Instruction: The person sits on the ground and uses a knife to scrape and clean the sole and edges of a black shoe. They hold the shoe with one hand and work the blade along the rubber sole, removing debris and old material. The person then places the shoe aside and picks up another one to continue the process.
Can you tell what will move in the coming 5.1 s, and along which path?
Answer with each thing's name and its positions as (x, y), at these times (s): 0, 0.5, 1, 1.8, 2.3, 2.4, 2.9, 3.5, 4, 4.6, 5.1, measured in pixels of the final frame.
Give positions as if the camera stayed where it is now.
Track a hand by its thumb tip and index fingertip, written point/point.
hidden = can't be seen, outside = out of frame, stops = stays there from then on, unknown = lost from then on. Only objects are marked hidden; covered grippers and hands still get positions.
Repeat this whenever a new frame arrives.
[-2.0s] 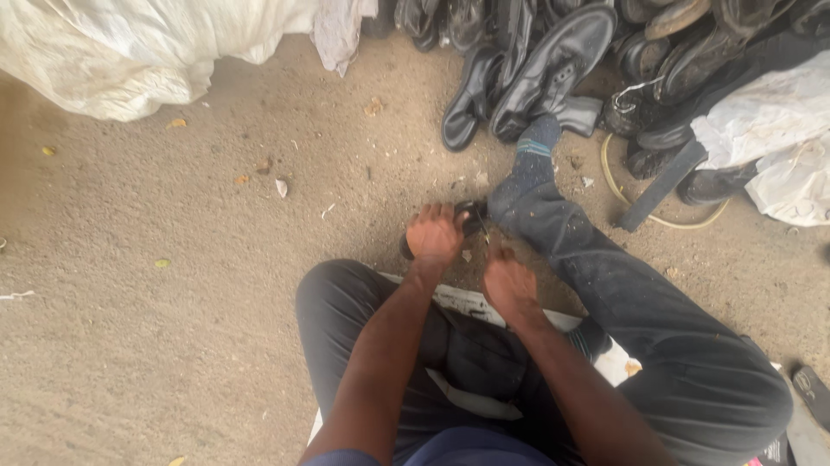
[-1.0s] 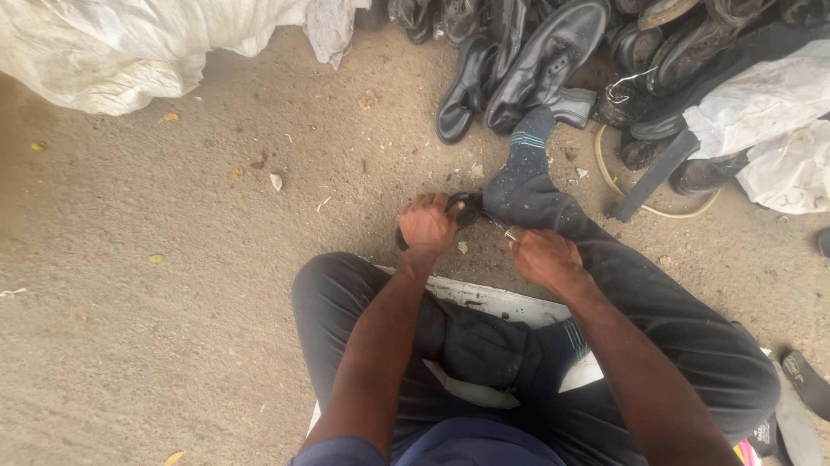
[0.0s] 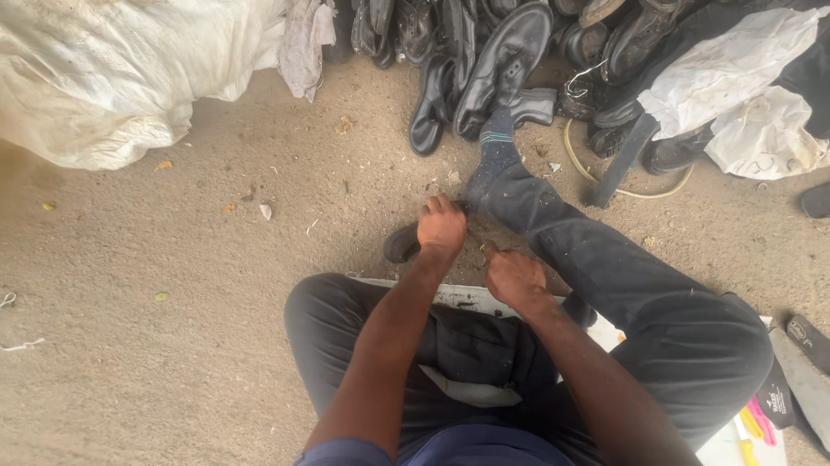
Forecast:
black shoe with rubber sole: (418, 236) (434, 229) (436, 231) (437, 224) (438, 227) (440, 224) (437, 222) (437, 224) (430, 230) (430, 239) (432, 239)
left hand: (453, 214)/(442, 203) (442, 210)/(433, 212) (443, 204)/(434, 211) (441, 218)/(447, 202) (438, 218)/(448, 203) (439, 219)/(446, 201) (439, 220)/(442, 206) (438, 227)/(439, 212) (439, 225)/(443, 216) stops
right hand: (490, 259)/(493, 249) (491, 257)/(488, 237) (488, 248)/(485, 232) (494, 260)/(493, 246) (492, 259)/(492, 246) (489, 262)/(488, 247) (487, 267)/(489, 251) (486, 268)/(488, 249) (487, 272)/(489, 253) (494, 255)/(487, 249) (481, 261)/(479, 261)

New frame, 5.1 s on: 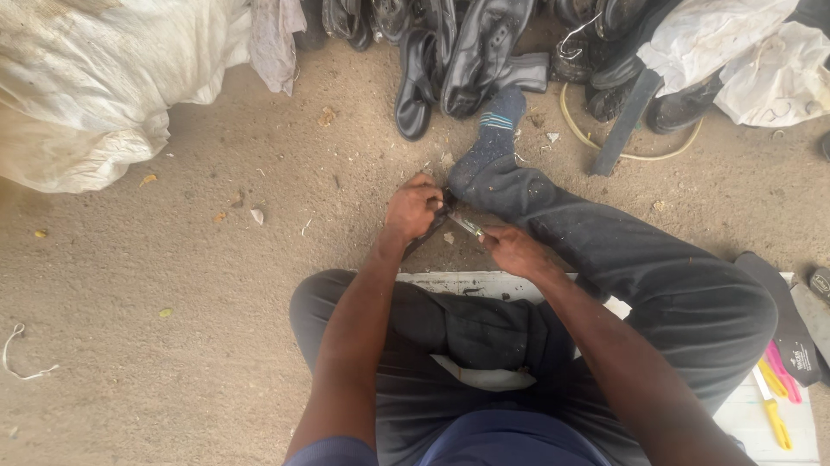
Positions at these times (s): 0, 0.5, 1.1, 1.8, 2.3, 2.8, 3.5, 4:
knife with steel blade: (469, 228) (466, 240) (453, 240) (452, 263) (475, 241) (473, 248) (471, 258) (464, 258)
left hand: (440, 204)/(442, 201) (440, 203)/(441, 199) (444, 201)/(444, 198) (448, 211)/(436, 187) (444, 215)/(429, 216) (440, 214)/(425, 223) (438, 213)/(425, 218) (438, 210)/(424, 214)
right hand: (484, 242)/(482, 241) (474, 255)/(478, 244) (457, 257)/(460, 255) (456, 272)/(456, 276) (480, 248)/(479, 244) (479, 259)/(482, 273) (474, 269)/(476, 269) (472, 271)/(472, 266)

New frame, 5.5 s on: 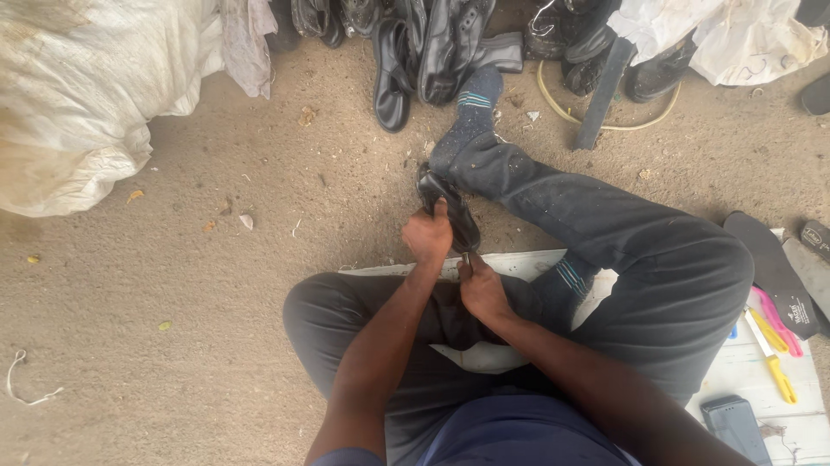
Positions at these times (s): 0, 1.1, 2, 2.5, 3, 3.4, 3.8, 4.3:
knife with steel blade: (466, 260) (482, 248) (475, 216) (477, 228) (463, 234) (457, 253) (468, 237) (468, 224)
black shoe with rubber sole: (451, 214) (427, 221) (417, 211) (409, 212) (412, 212) (412, 208) (411, 207) (427, 198)
left hand: (442, 198)/(437, 214) (461, 241)/(452, 232) (460, 210)/(449, 205) (453, 207)/(443, 207) (445, 202)/(436, 198) (433, 198)/(424, 197) (442, 210)/(423, 198) (441, 198)/(427, 204)
right hand: (463, 264)/(465, 264) (487, 257)/(486, 249) (487, 227)/(487, 220) (489, 241)/(488, 228) (471, 256)/(473, 249) (461, 265)/(463, 250) (479, 262)/(482, 248) (473, 245)/(475, 233)

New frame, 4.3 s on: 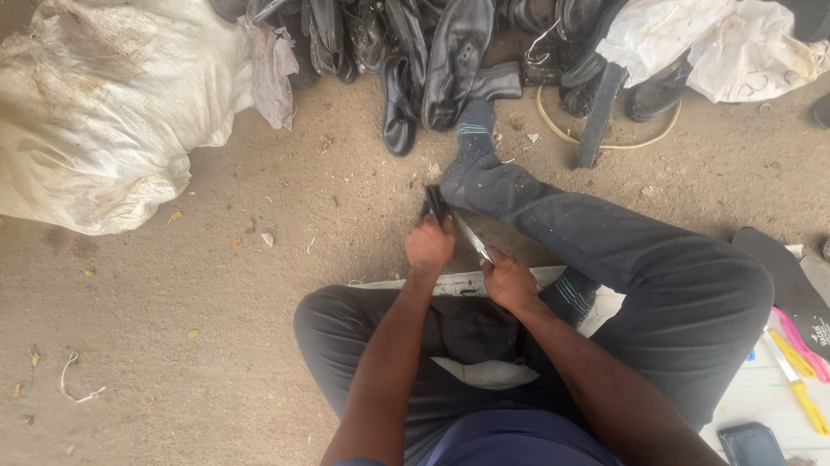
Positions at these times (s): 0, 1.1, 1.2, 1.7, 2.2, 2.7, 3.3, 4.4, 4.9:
knife with steel blade: (476, 242) (459, 242) (456, 242) (456, 263) (456, 273) (453, 275) (461, 292) stops
black leather shoe upper: hidden hidden hidden hidden (415, 215) (415, 215) (421, 223) (422, 230) (404, 231)
left hand: (451, 217)/(437, 223) (436, 221)/(431, 232) (436, 222)/(431, 233) (430, 219)/(427, 229) (418, 222)/(420, 226) (416, 220)/(422, 230) (414, 217)/(419, 227) (402, 219)/(411, 215) (437, 263)/(439, 257)
right hand: (481, 262)/(484, 252) (465, 258)/(467, 244) (463, 258)/(466, 245) (466, 281)/(468, 259) (463, 291)/(467, 276) (459, 295)/(463, 284) (468, 314)/(468, 300) (461, 321)/(461, 297) (473, 322)/(474, 293)

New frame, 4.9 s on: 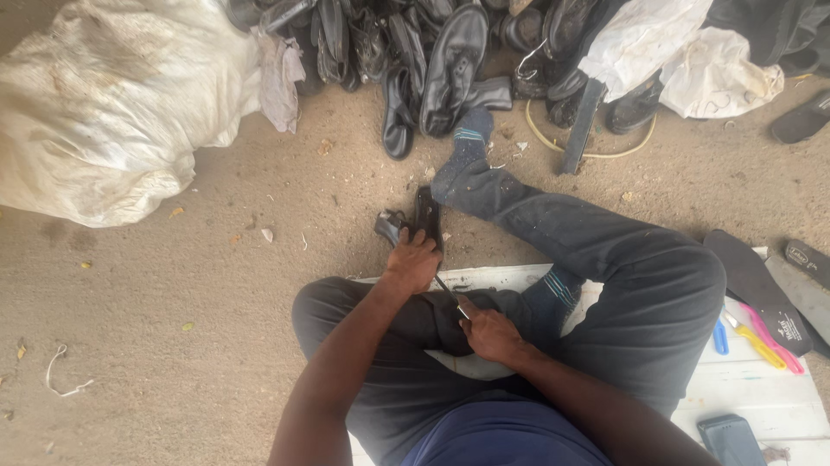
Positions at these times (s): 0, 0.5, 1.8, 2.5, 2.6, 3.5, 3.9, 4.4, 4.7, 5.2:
knife with steel blade: (454, 300) (462, 258) (486, 257) (458, 232) (449, 229) (449, 241) (457, 243) (485, 258) (476, 252) (451, 246)
black shoe with rubber sole: (429, 220) (424, 205) (446, 213) stops
black leather shoe upper: (399, 233) (401, 221) (397, 272) (400, 279) (399, 283) (401, 282) (405, 280) (408, 280) stops
left hand: (430, 264)/(433, 260) (435, 256)/(444, 243) (450, 251)/(442, 224) (450, 246)/(443, 255) (451, 249)/(444, 259) (454, 257)/(446, 265) (459, 260)/(452, 266) (454, 257)/(448, 267) (449, 258)/(445, 267) (446, 254)/(443, 265)
right hand: (464, 323)/(465, 295) (469, 299)/(475, 265) (492, 283)/(496, 261) (470, 242)/(461, 226) (464, 243)/(454, 228) (465, 250)/(458, 238) (474, 249)/(465, 238) (507, 270)/(497, 257) (504, 273)/(496, 252) (471, 264)/(464, 244)

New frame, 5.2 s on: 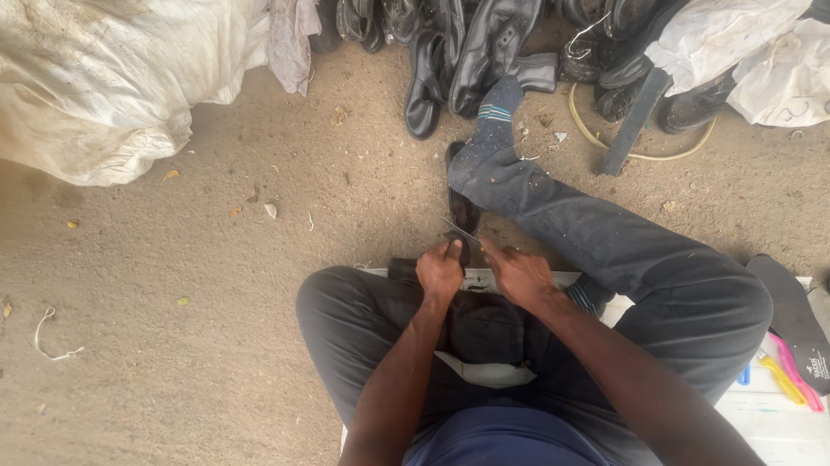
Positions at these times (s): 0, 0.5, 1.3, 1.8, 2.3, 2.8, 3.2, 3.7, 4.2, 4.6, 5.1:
knife with steel blade: (467, 236) (468, 237) (463, 244) (488, 214) (537, 241) (496, 249) (477, 228) (477, 196) (486, 195) (492, 188) (484, 211)
black shoe with rubber sole: (462, 197) (462, 195) (458, 194) (458, 194) (458, 194) (438, 204) (442, 202) (437, 204) (435, 202) stops
black leather shoe upper: (421, 265) (426, 261) (432, 260) (399, 245) hidden hidden hidden hidden hidden hidden hidden
left hand: (460, 243)/(455, 253) (456, 235)/(457, 251) (445, 237)/(448, 249) (383, 239)/(390, 237) (602, 158)/(577, 125) (432, 227)/(423, 215) (437, 228)/(432, 220) (428, 229)/(415, 211) (415, 218)/(410, 202) (419, 217)/(414, 198) (435, 218)/(429, 196)
right hand: (486, 258)/(481, 235) (479, 265)/(481, 237) (472, 271)/(472, 250) (496, 251)/(500, 226) (533, 248)/(529, 236) (507, 272)/(510, 252) (489, 250)/(492, 242) (491, 217)/(495, 205) (508, 209)/(514, 211) (510, 197)/(503, 192) (498, 229)/(496, 212)

